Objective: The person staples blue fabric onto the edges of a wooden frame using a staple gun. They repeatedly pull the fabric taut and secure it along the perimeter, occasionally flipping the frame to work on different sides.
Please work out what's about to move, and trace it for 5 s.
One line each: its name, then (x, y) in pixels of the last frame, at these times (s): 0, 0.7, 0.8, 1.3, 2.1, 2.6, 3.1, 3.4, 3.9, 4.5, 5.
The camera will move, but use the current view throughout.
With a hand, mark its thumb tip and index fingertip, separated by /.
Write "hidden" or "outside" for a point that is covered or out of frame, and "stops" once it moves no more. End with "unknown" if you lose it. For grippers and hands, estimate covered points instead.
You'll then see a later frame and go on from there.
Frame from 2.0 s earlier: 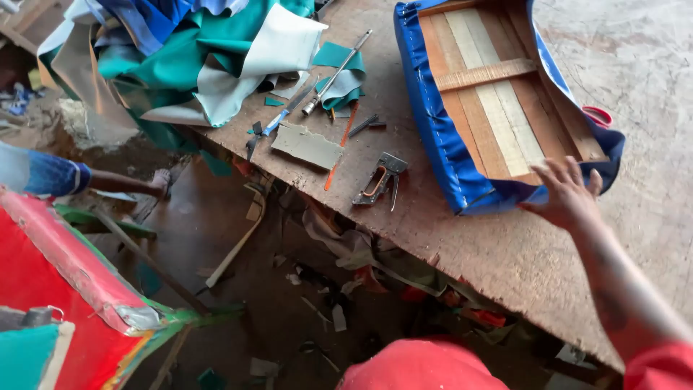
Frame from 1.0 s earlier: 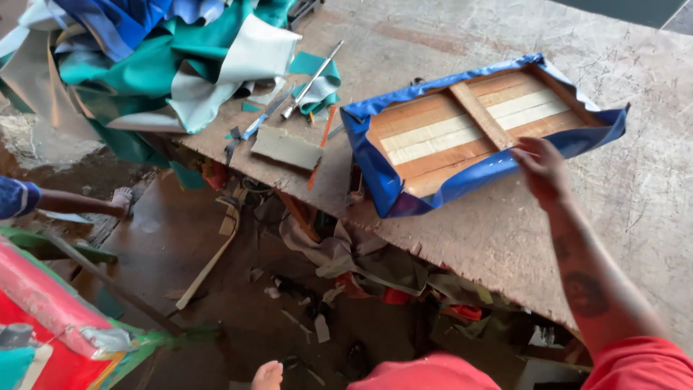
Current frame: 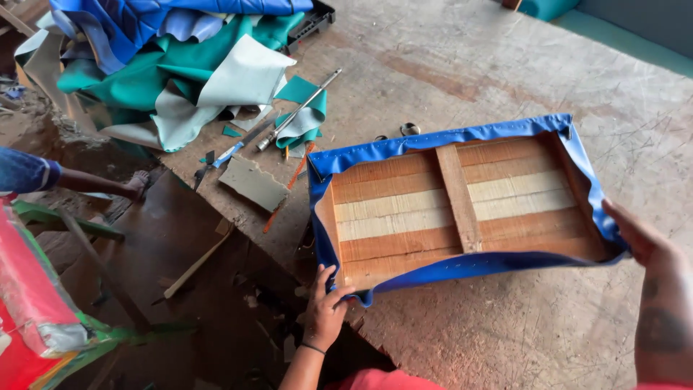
wooden frame with blue fabric: (460, 204) (452, 260) (453, 259) (453, 261) (471, 299) (530, 264) (563, 221) (548, 219) (537, 234) (525, 239) (535, 243)
left hand: (343, 299)/(354, 291) (304, 266)/(307, 268) (300, 254)/(301, 259) (313, 276)/(313, 257) (375, 198)/(368, 194) (423, 118)/(411, 124) (456, 90)/(446, 95) (457, 93)/(445, 96) (433, 91)/(422, 107) (399, 103)/(396, 116) (405, 109)/(396, 122)
right hand: (604, 200)/(597, 204) (618, 374)/(613, 361) (643, 377)/(655, 377) (377, 306)/(386, 270) (398, 251)/(422, 248) (475, 149)/(489, 157) (493, 132)/(486, 137) (461, 117)/(466, 139) (462, 125)/(466, 148) (464, 129)/(465, 150) (476, 126)/(476, 148)

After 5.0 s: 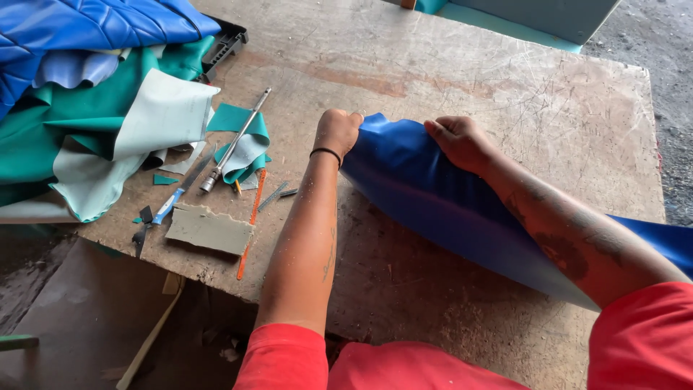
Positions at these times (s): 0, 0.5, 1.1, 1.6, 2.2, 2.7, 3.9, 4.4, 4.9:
wooden frame with blue fabric: (509, 214) (506, 229) (512, 230) (506, 227) (505, 224) (477, 273) (462, 290) (464, 289) (472, 287)
metal staple gun: (281, 261) (281, 261) (281, 261) (281, 261) (293, 248) (289, 282) (333, 321) (341, 326) (266, 268)
left hand: (359, 120)/(352, 134) (354, 131)/(346, 144) (405, 134)/(386, 153) (394, 133)/(391, 146) (310, 238)/(291, 232) (304, 305)/(295, 294) (335, 338)/(330, 335) (337, 343)/(336, 344) (280, 285)/(275, 289)
right hand: (431, 123)/(436, 142) (408, 147)/(420, 169) (436, 133)/(441, 154) (430, 154)/(437, 175) (432, 156)/(440, 172) (391, 238)/(402, 253) (358, 283)/(353, 268) (362, 284)/(355, 265) (404, 336)/(400, 289)

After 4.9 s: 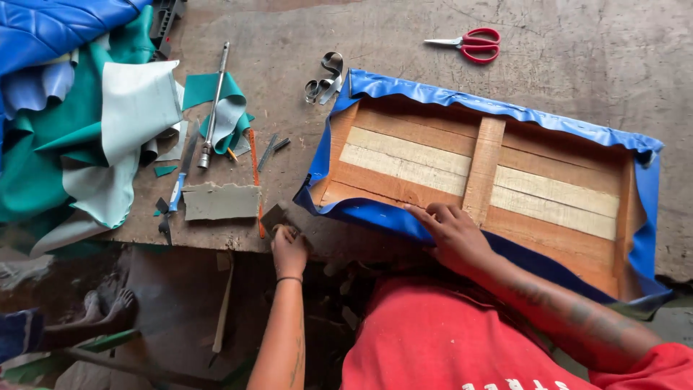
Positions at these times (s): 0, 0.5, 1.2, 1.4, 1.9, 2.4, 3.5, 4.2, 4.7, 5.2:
wooden frame with blue fabric: (483, 182) (514, 143) (561, 48) (556, 44) (522, 58) (461, 176) stops
metal staple gun: (280, 224) (278, 224) (278, 224) (278, 224) (282, 226) (280, 226) (349, 234) (363, 244) (379, 249) (389, 260)
left hand: (299, 237)/(295, 241) (442, 115)/(436, 100) outside outside (321, 239)/(281, 234) (323, 228)/(277, 212) (353, 254)/(349, 248) (369, 260)/(366, 262) (385, 267)/(381, 266) (396, 276)/(391, 272)
right hand: (426, 249)/(410, 206) (528, 79)/(516, 56) outside outside outside/(465, 29) (369, 224)/(387, 188) (389, 216)/(372, 191) (388, 211)/(373, 190) (412, 197)/(402, 175) (412, 196)/(412, 177)

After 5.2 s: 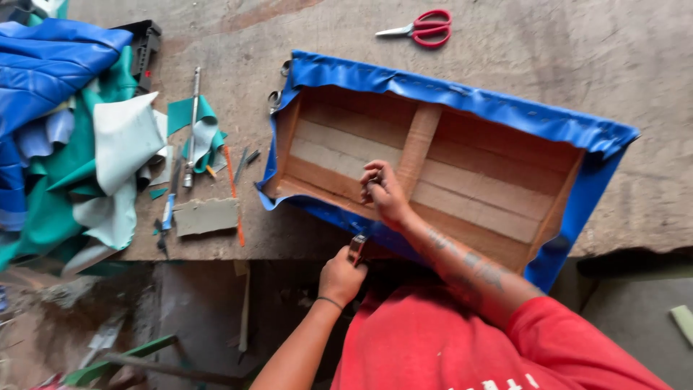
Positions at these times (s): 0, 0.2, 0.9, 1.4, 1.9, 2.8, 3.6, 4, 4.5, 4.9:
wooden frame with blue fabric: (420, 163) (418, 162) (419, 159) (415, 161) (375, 167) (335, 160) (343, 161) (364, 167) (362, 171) (373, 170)
metal staple gun: (356, 250) (355, 250) (337, 236) (246, 226) (239, 213) (239, 213) (239, 213) (239, 213) (246, 213) (234, 237)
left hand: (361, 265)/(357, 262) (362, 263)/(358, 265) (342, 252)/(339, 253) (248, 234)/(245, 235) (278, 202)/(279, 189) (261, 165)/(257, 163) (271, 169)/(271, 142) (276, 182)/(272, 145) (269, 235)/(239, 211) (240, 230)/(242, 234)
right hand: (370, 186)/(367, 168) (370, 187)/(365, 172) (366, 189)/(360, 172) (359, 193)/(359, 181) (308, 197)/(314, 174) (268, 185)/(281, 176) (260, 170)/(281, 178) (275, 191)/(269, 180) (278, 183)/(266, 177) (279, 180)/(268, 177)

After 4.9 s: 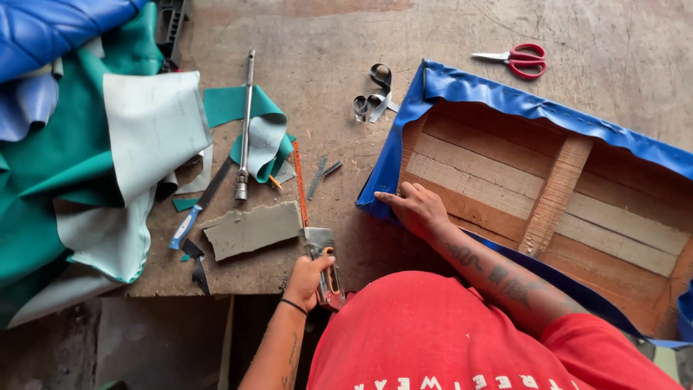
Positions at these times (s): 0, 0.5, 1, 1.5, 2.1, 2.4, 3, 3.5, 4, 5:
metal staple gun: (324, 265) (357, 216) (352, 210) (359, 209) (368, 224) (374, 214) (354, 257) (346, 279) (386, 241) (383, 233)
left hand: (335, 258)/(333, 262) (366, 228)/(346, 231) (343, 231)/(342, 229) (352, 228)/(354, 222) (375, 244)/(364, 238) (379, 233)/(371, 232) (364, 258)/(365, 267) (358, 276)/(357, 277) (393, 262)/(381, 254) (390, 258)/(382, 244)
right hand: (394, 200)/(379, 195) (393, 202)/(378, 196) (395, 200)/(381, 193) (402, 197)/(388, 176) (403, 190)/(394, 173) (401, 187)/(396, 169) (406, 207)/(406, 197) (414, 218)/(414, 208) (404, 204)/(407, 201) (403, 202)/(406, 199)

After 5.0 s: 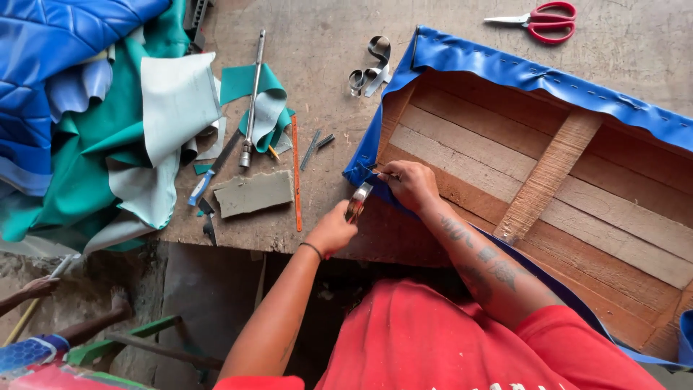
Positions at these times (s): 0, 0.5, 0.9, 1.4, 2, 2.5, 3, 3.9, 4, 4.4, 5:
metal staple gun: (357, 204) (367, 203) (378, 209) (340, 240) (283, 228) (230, 253) (236, 271) (241, 269) (263, 249) (257, 219) (246, 221)
left hand: (358, 227)/(357, 215) (370, 224)/(369, 213) (381, 226)/(377, 222) (333, 226)/(347, 228) (276, 222)/(281, 213) (196, 247)/(222, 239) (227, 258)/(237, 253) (258, 269)/(284, 223) (257, 239)/(274, 208) (256, 215)/(263, 193) (249, 221)/(251, 216)
right hand: (380, 175)/(384, 172) (388, 166)/(385, 164) (403, 160)/(395, 153) (367, 224)/(368, 197) (318, 242)/(319, 223) (306, 255)/(301, 234) (327, 155)/(322, 148) (244, 257)/(219, 228) (251, 291)/(235, 257) (266, 273)/(260, 233) (366, 184)/(375, 153)

